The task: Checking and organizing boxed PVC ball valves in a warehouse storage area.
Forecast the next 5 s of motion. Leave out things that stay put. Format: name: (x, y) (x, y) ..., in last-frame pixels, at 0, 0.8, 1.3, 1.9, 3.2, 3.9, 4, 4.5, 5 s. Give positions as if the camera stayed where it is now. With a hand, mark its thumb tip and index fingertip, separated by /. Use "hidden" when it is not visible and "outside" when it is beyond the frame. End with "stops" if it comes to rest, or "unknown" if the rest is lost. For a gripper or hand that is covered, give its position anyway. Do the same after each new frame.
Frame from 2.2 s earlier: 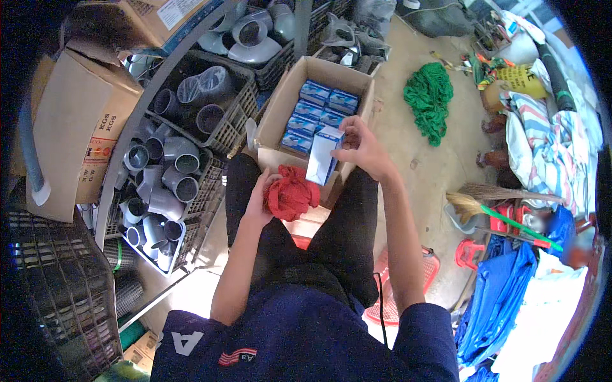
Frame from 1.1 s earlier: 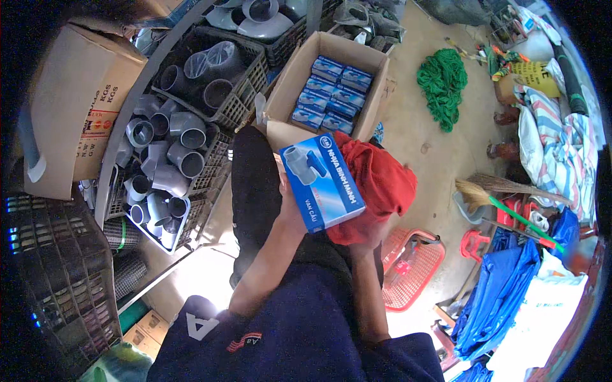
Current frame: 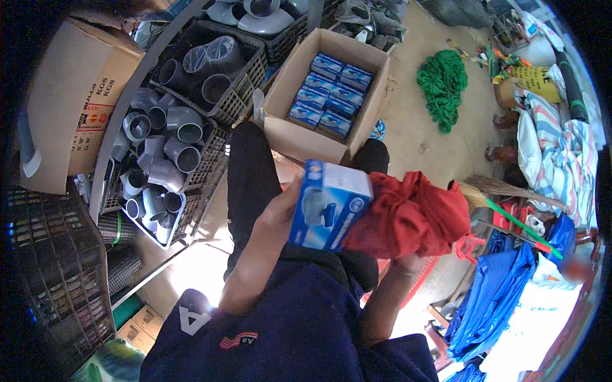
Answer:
red cloth: (413, 216) (408, 202) (406, 205) (370, 209) (376, 212) (408, 211) (396, 205) (361, 215) (371, 207)
blue and white valve box: (330, 205) (332, 203) (333, 191) (319, 183) (312, 161) (302, 173) (316, 187) (312, 195) (310, 176)
left hand: (285, 175)/(324, 174) (322, 175)/(354, 170) (320, 162)/(344, 151) (314, 165)/(326, 137) (275, 157)/(299, 142) (303, 192)/(302, 132) (307, 197)/(320, 144) (326, 211)/(337, 156) (277, 152)/(308, 138)
right hand: (381, 235)/(407, 198) (381, 227)/(406, 197) (371, 233)/(400, 197) (347, 244)/(371, 187) (328, 232)/(363, 186) (375, 238)/(411, 196) (360, 237)/(401, 188) (338, 248)/(366, 186) unknown

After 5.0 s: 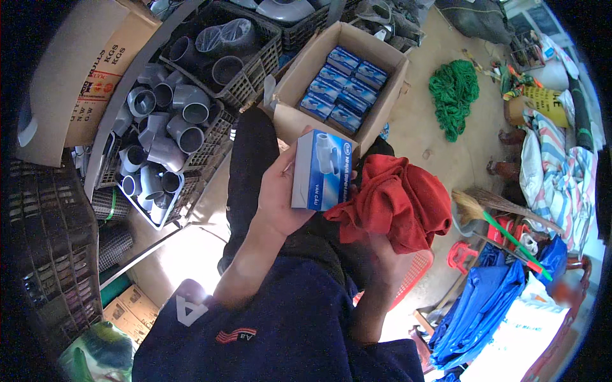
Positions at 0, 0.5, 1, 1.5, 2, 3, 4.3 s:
red cloth: (382, 209) (392, 203) (363, 215) (361, 217) (391, 199) (337, 208) (357, 231)
blue and white valve box: (322, 170) (308, 165) (322, 173) (319, 169) (303, 148) (323, 151) (326, 169)
left hand: (291, 141)/(325, 131) (278, 132)/(327, 138) (328, 161)/(320, 132) (320, 153)/(321, 138) (294, 140)/(316, 117) (299, 145)/(328, 124) (285, 151)/(344, 153)

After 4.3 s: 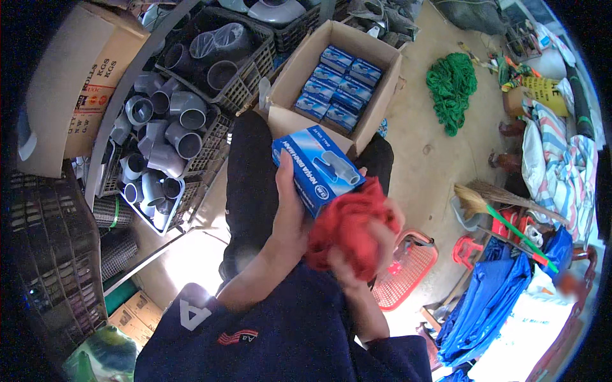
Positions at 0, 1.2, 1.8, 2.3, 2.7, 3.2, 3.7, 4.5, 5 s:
red cloth: (352, 229) (353, 229) (361, 251) (364, 251) (364, 246) (372, 232) (376, 219) (398, 178) (252, 237)
blue and white valve box: (318, 168) (328, 75) (335, 76) (332, 76) stops
blue and white valve box: (311, 106) (311, 106) (311, 106) (311, 106) (311, 106) (315, 110) (323, 95) (249, 183) (179, 210)
left hand: (277, 151)/(338, 151) (326, 72)/(317, 62) (351, 79)/(351, 73) (351, 77)/(342, 66) (312, 92)/(315, 81) (300, 116)/(317, 104) (299, 111)/(312, 86) (239, 157)/(275, 126) (211, 177)/(240, 149)
right hand: (325, 245)/(367, 218) (347, 211)/(349, 213) (348, 237)/(352, 236) (352, 237)/(354, 234) (355, 235)/(355, 229) (362, 209)/(362, 205) (383, 174)/(382, 170) (418, 170)/(412, 149) (265, 256)/(249, 213)

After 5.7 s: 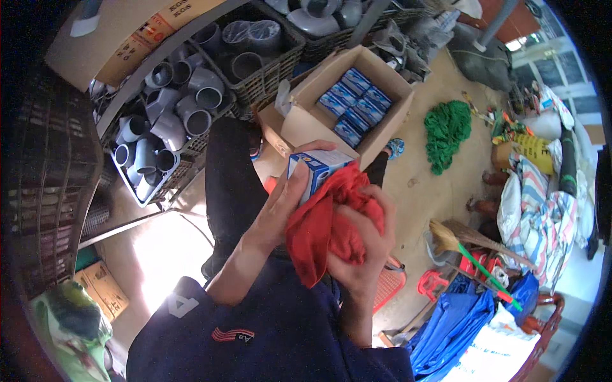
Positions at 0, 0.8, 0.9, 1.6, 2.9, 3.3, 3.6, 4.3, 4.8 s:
red cloth: (330, 220) (344, 219) (350, 209) (339, 213) (336, 207) (358, 206) (351, 173) (317, 152) (317, 181)
blue and white valve box: (316, 172) (309, 197) (316, 195) (310, 152) (290, 137) (284, 131) (319, 187) (317, 180) (372, 174)
left hand: (294, 157)/(326, 146) (312, 237)/(331, 178) (313, 234)/(332, 177) (283, 152)/(305, 146) (266, 162)/(304, 153) (253, 151)/(295, 146) (282, 176)/(316, 173) (288, 173)/(313, 171) (294, 170)/(297, 156)
right hand: (326, 244)/(342, 206) (346, 250)/(341, 206) (346, 237)/(348, 194) (335, 231)/(344, 190) (327, 216)/(348, 186) (369, 202)/(381, 183) (336, 200)/(358, 165) (306, 217)/(337, 174) (389, 187)/(389, 170)

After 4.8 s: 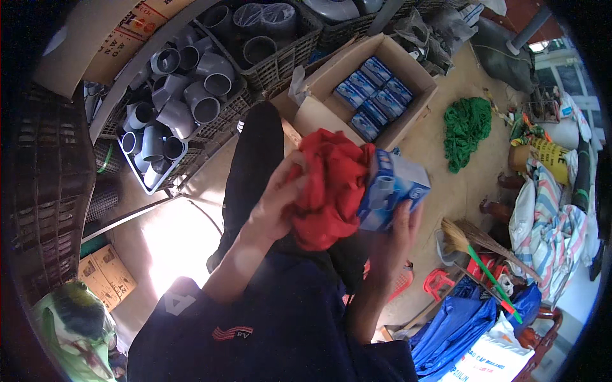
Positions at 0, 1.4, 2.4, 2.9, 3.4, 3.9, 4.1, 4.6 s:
red cloth: (330, 189) (340, 218) (354, 226) (287, 171) (263, 153) (257, 151) stops
blue and white valve box: (392, 189) (390, 217) (411, 209) (420, 209) (385, 117) (357, 111) (343, 111) (326, 114)
left hand: (305, 176)/(309, 158) (345, 233)/(357, 191) (357, 234)/(367, 192) (277, 151)/(288, 132) (253, 134)/(268, 133) (241, 120)/(256, 119) (243, 118)/(258, 118) (243, 124)/(259, 124)
right hand: (409, 201)/(410, 178) (380, 233)/(363, 209) (429, 227)/(414, 187) (436, 219)/(427, 182) (369, 126)/(400, 106) (337, 108)/(353, 87) (331, 114)/(345, 93) (324, 125)/(331, 106)

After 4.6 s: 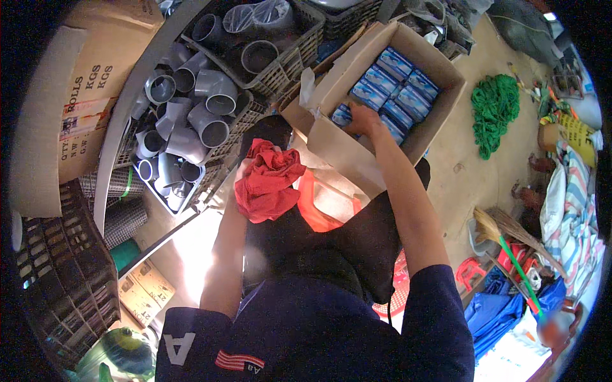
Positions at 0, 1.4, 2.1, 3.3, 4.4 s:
red cloth: (268, 180) (272, 180) (271, 179) (270, 180) (283, 177)
blue and white valve box: (367, 95) (366, 93) (363, 96) (352, 106) (356, 104)
left hand: (252, 153)/(270, 147) (257, 157)/(276, 152) (257, 158)/(273, 152) (254, 156)/(274, 153) (270, 152)/(287, 151)
right hand: (343, 131)/(349, 107) (358, 110)/(372, 84) (363, 115)/(376, 92) (365, 123)/(364, 96) (386, 125)/(389, 122)

